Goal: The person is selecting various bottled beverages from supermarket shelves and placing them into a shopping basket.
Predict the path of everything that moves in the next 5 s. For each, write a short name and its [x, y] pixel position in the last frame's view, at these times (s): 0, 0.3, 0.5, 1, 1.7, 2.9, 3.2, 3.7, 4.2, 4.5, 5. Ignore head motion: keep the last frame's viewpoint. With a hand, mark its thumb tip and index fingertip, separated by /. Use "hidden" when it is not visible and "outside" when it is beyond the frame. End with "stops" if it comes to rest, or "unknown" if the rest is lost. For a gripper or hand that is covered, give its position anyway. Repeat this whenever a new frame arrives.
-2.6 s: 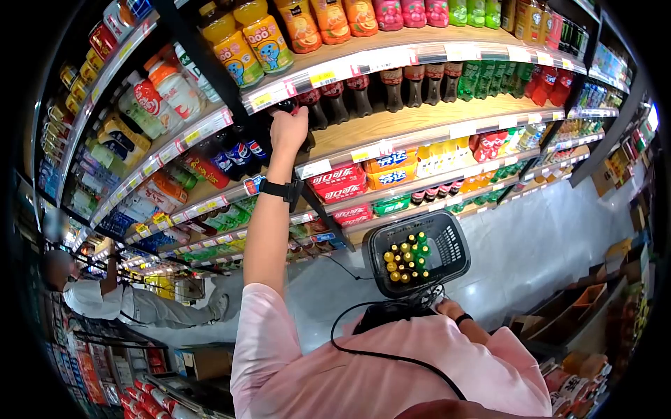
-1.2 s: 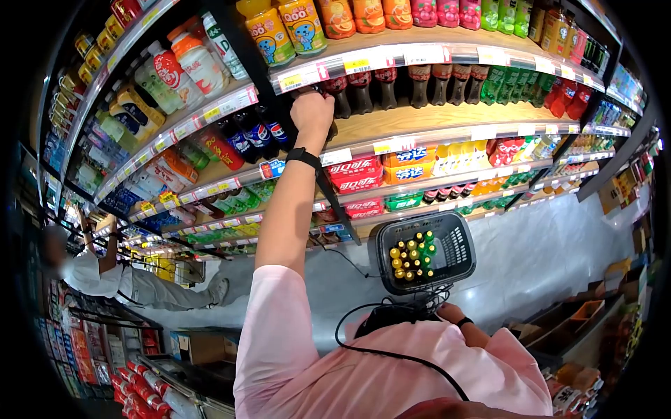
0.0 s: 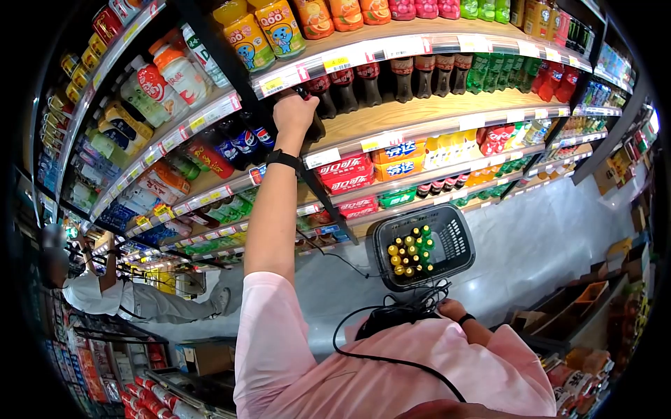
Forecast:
Coca-Cola bottle with yellow cap: [311, 115] [309, 116] [310, 116] [309, 116] [325, 107] [416, 282] [425, 290] [439, 240] [431, 247] stops
left hand: [315, 95]/[298, 102] [314, 94]/[294, 96] [312, 97]/[287, 91] [313, 94]/[296, 103] [325, 100]/[300, 102] [412, 252]/[407, 250] [433, 249]/[430, 250] [454, 226]/[453, 225] [447, 234]/[442, 234] [446, 236]/[440, 234] [443, 241]/[440, 235]
right hand: [436, 304]/[440, 304] [436, 304]/[439, 302] [436, 301]/[438, 302] [435, 302]/[438, 302] [435, 304]/[438, 302] [445, 289]/[437, 265] [454, 282]/[446, 270] [466, 299]/[467, 295] [473, 290]/[475, 287] [473, 291]/[475, 288] [471, 298]/[475, 294]

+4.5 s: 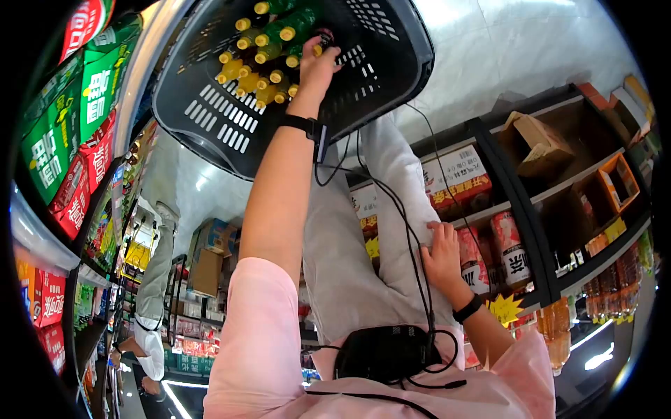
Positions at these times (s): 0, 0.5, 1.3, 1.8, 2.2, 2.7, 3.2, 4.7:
left hand: [339, 44]/[322, 33] [320, 107]/[308, 87] [218, 385]/[217, 379] [225, 382]/[224, 371] [234, 312]/[237, 305] [258, 304]/[260, 298] [266, 307]/[268, 301] [231, 398]/[222, 396]
right hand: [426, 243]/[433, 223] [423, 247]/[433, 228] [381, 255]/[379, 241] [354, 306]/[356, 283] [357, 276]/[359, 250] unknown

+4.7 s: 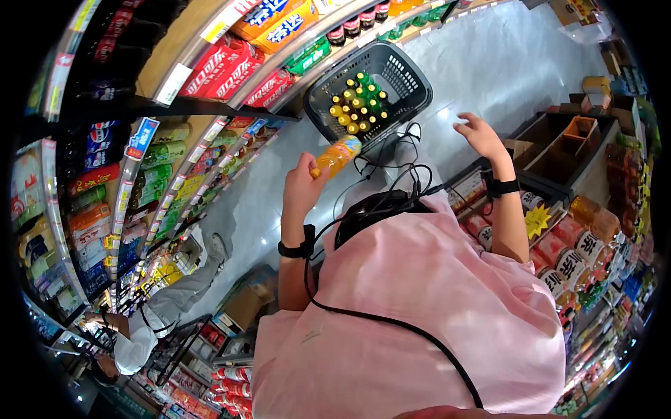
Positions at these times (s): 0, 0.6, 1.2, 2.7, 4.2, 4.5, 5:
Qoo orange juice bottle: [337, 156] [394, 109] [391, 99] [390, 106] stops
Qoo orange juice bottle: hidden hidden hidden hidden hidden [221, 47] [286, 80]
left hand: [324, 164]/[314, 164] [393, 105]/[388, 103] [399, 92]/[394, 89] [93, 145]/[77, 128] unknown
right hand: [453, 123]/[455, 114] [430, 173]/[433, 166] [446, 149]/[450, 143] [417, 160]/[419, 158] [396, 87]/[395, 72] [336, 225]/[241, 95] [373, 235]/[288, 191]

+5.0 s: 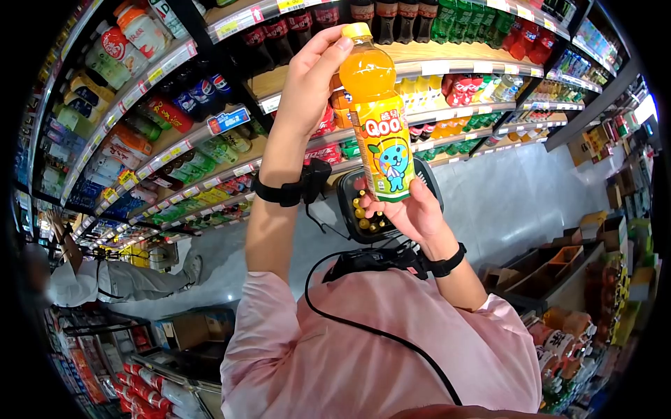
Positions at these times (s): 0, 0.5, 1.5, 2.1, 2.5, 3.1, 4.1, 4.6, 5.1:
Qoo orange juice bottle: [379, 120] [383, 120] [386, 138] [426, 226] [418, 207] [422, 177] [414, 204] stops
left hand: [345, 36]/[356, 27] [357, 36]/[368, 27] [365, 63]/[385, 61] [417, 207]/[419, 203] [417, 206]/[415, 206] [419, 181]/[421, 177] [419, 198]/[418, 197] [340, 224]/[337, 230] [329, 268]/[326, 273]
right hand: [418, 175]/[370, 159] [418, 176]/[369, 160] [410, 180]/[395, 154] [444, 216]/[437, 224] [441, 234]/[436, 239] [452, 225]/[452, 229] [446, 237]/[444, 240] [434, 235]/[431, 239] [427, 253]/[423, 254]

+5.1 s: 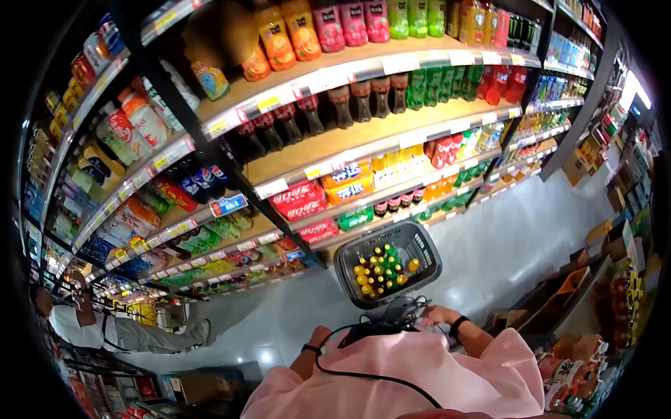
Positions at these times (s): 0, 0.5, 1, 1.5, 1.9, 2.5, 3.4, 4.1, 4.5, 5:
Minute Maid orange juice bottle: [253, 58] [253, 58] [253, 58] [253, 58] [253, 58] [231, 36] [225, 55] [249, 30] [230, 35] [202, 48]
left hand: [328, 331]/[326, 335] [346, 313]/[342, 318] [330, 325]/[329, 327] [331, 329]/[329, 327] [315, 299]/[315, 303] [250, 42]/[213, 31] [257, 74]/[235, 55] [271, 41]/[254, 37] [247, 40]/[229, 44] [221, 91]/[212, 76]
right hand: [421, 311]/[418, 312] [413, 311]/[414, 310] [408, 311]/[408, 310] [407, 309]/[406, 309] [402, 305]/[403, 304] [408, 305]/[410, 302] [411, 256]/[414, 248] [336, 138]/[334, 117] [303, 132]/[301, 122] [239, 177]/[240, 170]

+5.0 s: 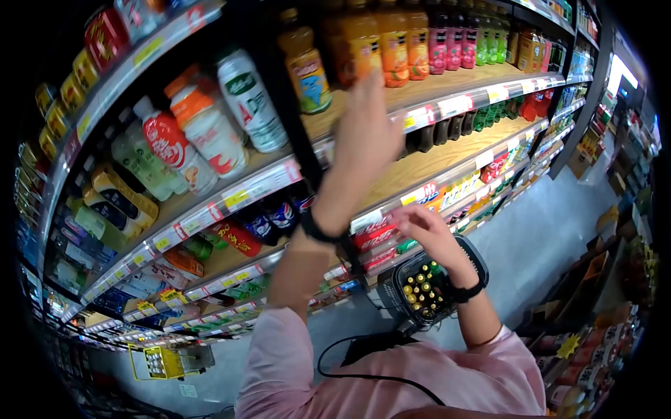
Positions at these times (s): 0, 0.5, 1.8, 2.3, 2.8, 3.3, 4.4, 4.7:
left hand: [395, 115]/[375, 90] [309, 340]/[307, 341] [175, 399]/[178, 401] [167, 408]/[170, 411] [148, 404]/[152, 406] [139, 408]/[140, 409] [133, 388]/[135, 390] [137, 389]/[138, 390]
right hand: [399, 226]/[392, 217] [386, 336]/[389, 336] [205, 354]/[208, 355] [175, 365]/[177, 367] [152, 379]/[155, 379] [144, 381]/[146, 381] [152, 396]/[155, 397] [154, 396]/[158, 397]

